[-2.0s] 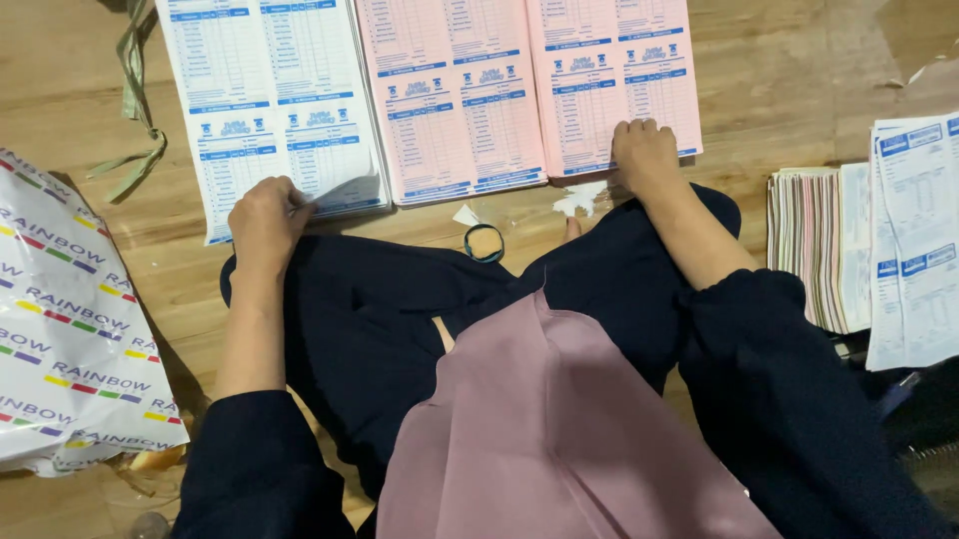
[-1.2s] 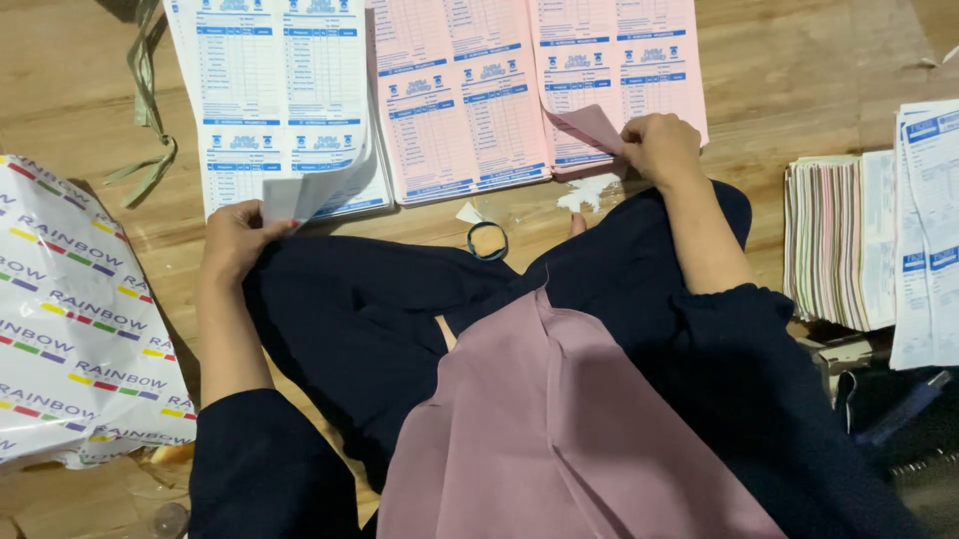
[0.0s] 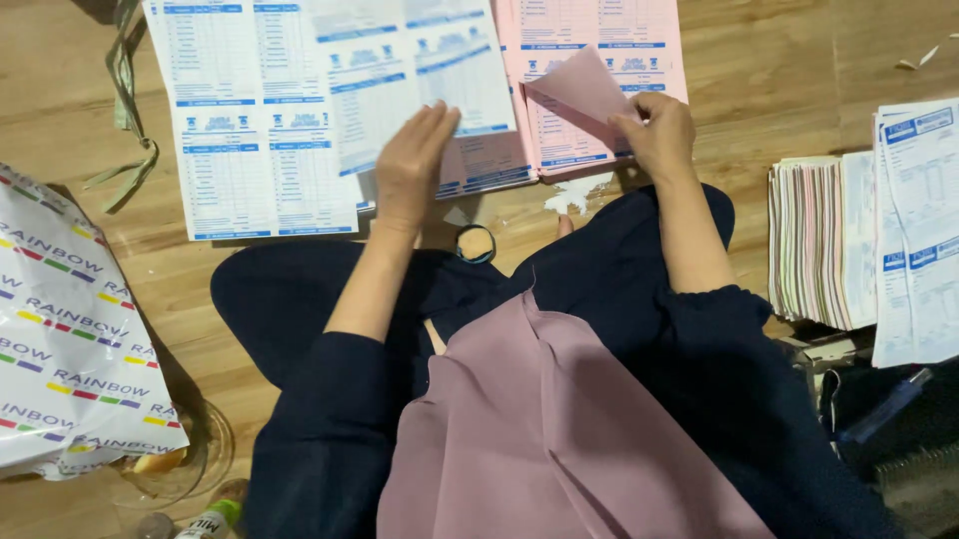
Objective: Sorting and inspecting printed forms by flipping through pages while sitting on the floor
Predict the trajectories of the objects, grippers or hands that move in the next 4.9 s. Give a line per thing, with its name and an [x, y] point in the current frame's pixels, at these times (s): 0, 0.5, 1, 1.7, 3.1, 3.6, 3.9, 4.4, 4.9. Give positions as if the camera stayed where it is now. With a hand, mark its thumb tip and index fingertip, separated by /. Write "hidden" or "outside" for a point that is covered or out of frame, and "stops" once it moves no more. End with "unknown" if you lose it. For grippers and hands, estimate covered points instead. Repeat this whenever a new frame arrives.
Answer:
white printed form sheet: [412, 75] [439, 90] hidden hidden hidden hidden hidden hidden hidden
pink printed form sheet: [596, 63] [597, 42] [441, 81] [433, 92] hidden hidden hidden hidden hidden
white printed form sheet: [255, 112] [255, 112] [255, 112] [252, 111] [438, 89] stops
pink printed form sheet: hidden [585, 84] [585, 84] [585, 84] [600, 68] [602, 68] [603, 73] [594, 74] [595, 54]
left hand: [439, 132]/[451, 113] [465, 190]/[485, 166] [342, 235]/[337, 154] [306, 227]/[297, 184] [480, 161]/[496, 137] [502, 184]/[498, 139] [406, 195]/[400, 140] [305, 228]/[297, 178] [295, 214]/[288, 210]
right hand: [614, 117]/[627, 125] [604, 96]/[596, 92] [443, 159]/[417, 142] [449, 183]/[419, 153] [613, 151]/[622, 146] [618, 152]/[627, 146] [613, 154]/[623, 146] [605, 147]/[615, 141] [613, 119]/[620, 107]

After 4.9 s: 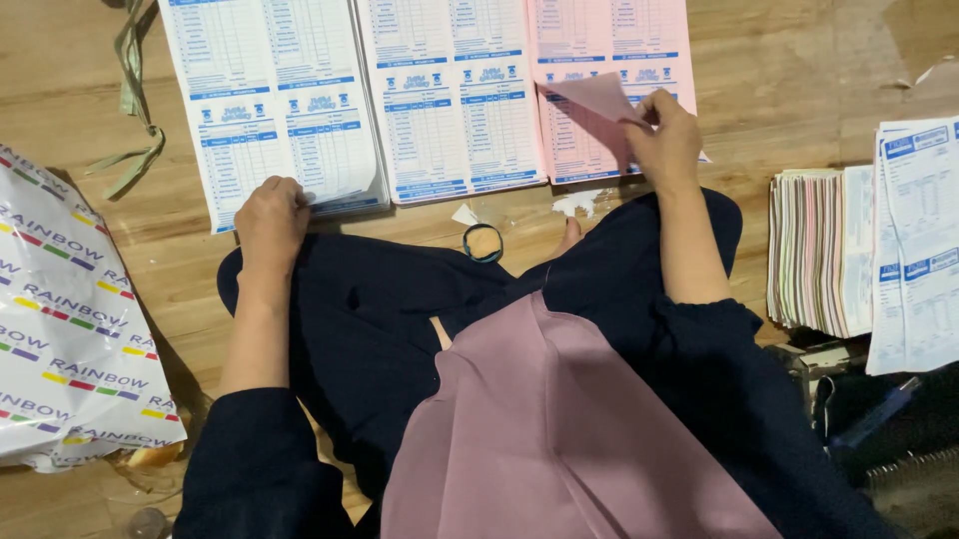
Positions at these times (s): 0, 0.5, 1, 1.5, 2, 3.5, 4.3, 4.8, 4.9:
pink printed form sheet: [614, 63] [458, 76] [508, 89] hidden hidden hidden hidden hidden hidden
white printed form sheet: [273, 102] [270, 98] [386, 76] [452, 87] [454, 84] [454, 84] hidden hidden hidden
pink printed form sheet: hidden [614, 77] [614, 77] [614, 77] [619, 74] [623, 59] [477, 74] hidden hidden
white printed form sheet: hidden hidden [269, 96] [269, 96] [269, 96] [277, 88] [336, 65] [452, 82] [453, 86]
left hand: [305, 210]/[299, 205] [300, 197]/[287, 191] [407, 139]/[423, 109] [490, 189]/[495, 148] [331, 218]/[308, 147] [282, 210]/[267, 217] [351, 149]/[372, 116] [475, 173]/[485, 144] [482, 188]/[484, 147]
right hand: [627, 127]/[634, 116] [449, 151]/[437, 145] [446, 184]/[438, 170] [596, 180]/[608, 146] [624, 152]/[626, 155] [631, 118]/[630, 106] [435, 176]/[431, 175] [564, 180]/[572, 164] [597, 173]/[604, 131]

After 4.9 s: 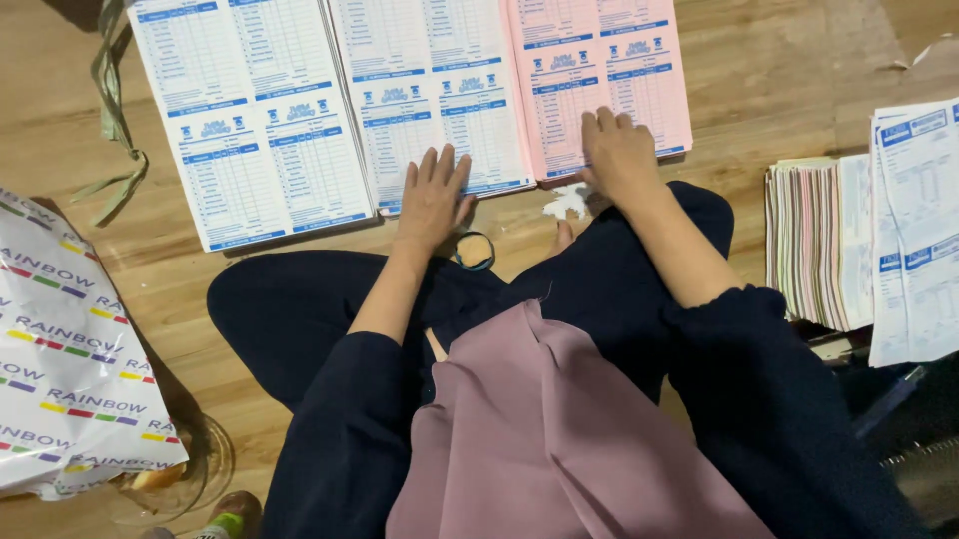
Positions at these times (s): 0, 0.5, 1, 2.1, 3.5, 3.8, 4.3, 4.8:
pink printed form sheet: [599, 78] [603, 82] [598, 80] [602, 76] [430, 101] [425, 88] [418, 68] [420, 68]
left hand: [467, 197]/[467, 157] [391, 194]/[383, 160] [392, 225]/[383, 188] [395, 226]/[384, 190] [407, 233]/[367, 151] [430, 223]/[418, 153] [432, 215]/[423, 146] [437, 212]/[421, 146]
right hand: [583, 177]/[587, 134] [611, 152]/[610, 156] [609, 164]/[618, 153] [617, 153]/[634, 146] [429, 203]/[419, 195] [433, 210]/[424, 187] unknown

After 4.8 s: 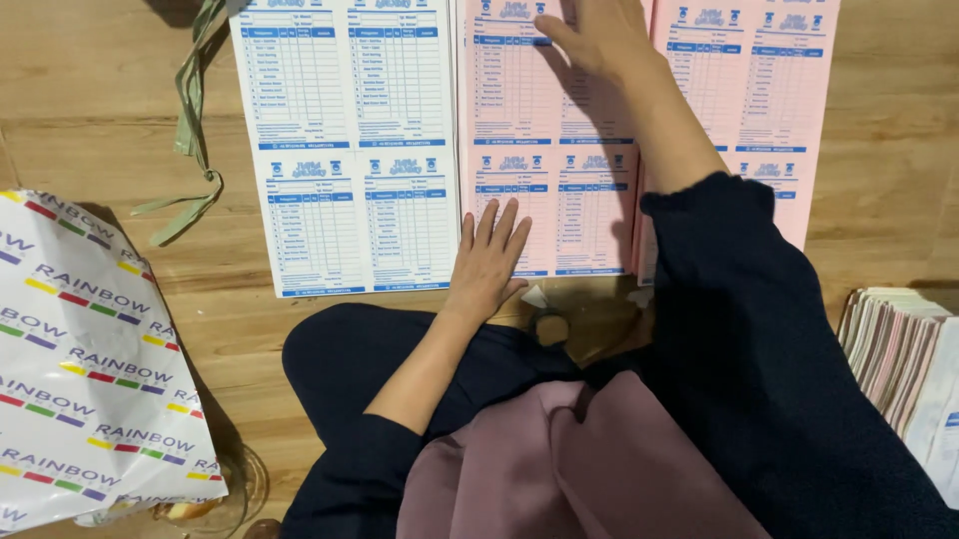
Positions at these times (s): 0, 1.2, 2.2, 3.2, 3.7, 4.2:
pink printed form sheet: [547, 142] [554, 173] [554, 173] [554, 173] hidden hidden
white printed form sheet: [351, 150] [351, 150] [349, 161] [535, 213] [574, 243] hidden
pink printed form sheet: [742, 127] [742, 127] [720, 162] [730, 160] [651, 153] [537, 166]
left hand: [523, 285]/[527, 221] [551, 373]/[556, 336] [360, 287]/[359, 283] [530, 265]/[556, 266] [537, 270]/[567, 257] [501, 329]/[500, 321]

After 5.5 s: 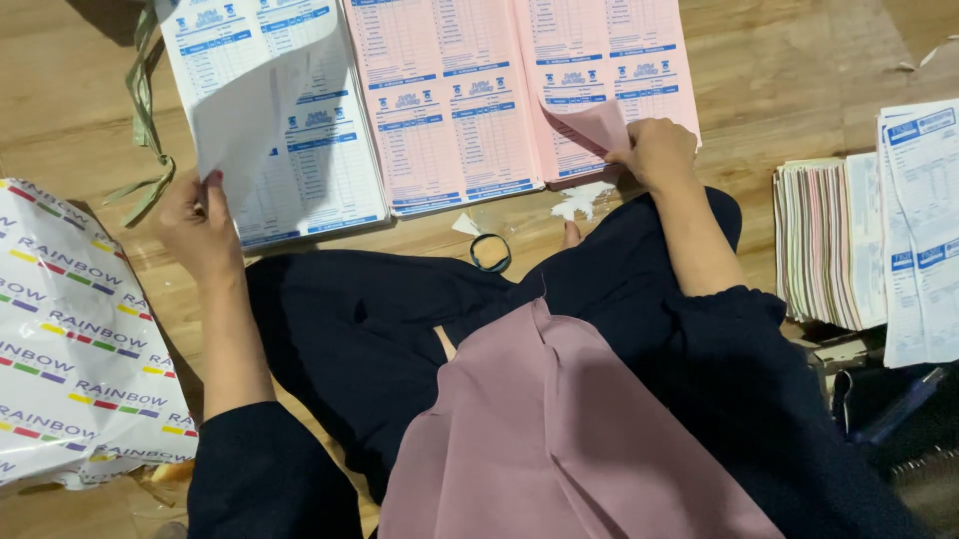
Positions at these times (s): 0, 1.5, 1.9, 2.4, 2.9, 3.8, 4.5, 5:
pink printed form sheet: [608, 75] [445, 97] [443, 93] [443, 93] [443, 93] [443, 93] hidden hidden
white printed form sheet: [307, 150] [307, 150] [307, 150] [241, 118] [254, 109] [279, 49] [388, 103] hidden
pink printed form sheet: hidden [604, 74] [604, 74] [603, 64] [605, 70] [607, 56] [482, 68] [443, 90]
left hand: [215, 184]/[217, 173] [383, 223]/[376, 190] [321, 235]/[311, 191] [303, 224]/[294, 218] [287, 219]/[277, 220] [287, 140]/[292, 106] [477, 186]/[489, 176] [361, 235]/[348, 185]
right hand: [606, 158]/[628, 151] [459, 187]/[430, 164] [472, 193]/[465, 131] [604, 153]/[606, 154] [612, 161]/[614, 156] [624, 112]/[645, 120] [468, 145]/[452, 133] [446, 202]/[415, 178]

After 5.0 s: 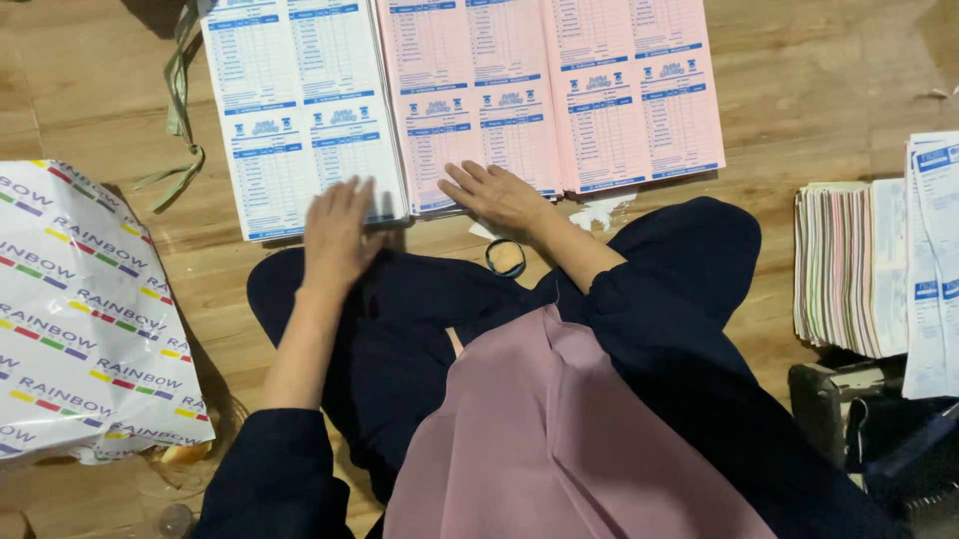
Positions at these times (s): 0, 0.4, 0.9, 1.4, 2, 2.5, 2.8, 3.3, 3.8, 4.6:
white printed form sheet: [303, 114] [300, 115] [297, 103] [253, 77] [483, 101] [443, 104] hidden hidden hidden hidden
pink printed form sheet: [632, 87] [632, 87] [631, 80] [636, 86] [641, 71] [568, 62] [474, 93] [464, 113] stops
white printed form sheet: hidden hidden hidden [318, 114] [318, 114] [318, 114] [318, 114] [290, 113] [289, 124] [384, 65]
pink printed form sheet: hidden hidden hidden hidden hidden [649, 84] [649, 84] [649, 84] [613, 89] [633, 87]
left hand: [382, 235]/[374, 186] [323, 227]/[320, 207] [309, 224]/[298, 215] [272, 162]/[280, 144] [485, 190]/[505, 175] [510, 215]/[502, 177] [390, 220]/[379, 219] [319, 230]/[312, 206] [310, 221]/[305, 218] [373, 137]/[384, 107]
right hand: [467, 207]/[439, 183] [542, 191]/[531, 129] [644, 161]/[646, 161] [646, 170]/[660, 162] [669, 132]/[679, 124] [537, 135]/[530, 116] [470, 191]/[445, 174] [596, 186]/[594, 115] [653, 163]/[651, 162] [646, 166]/[660, 170]

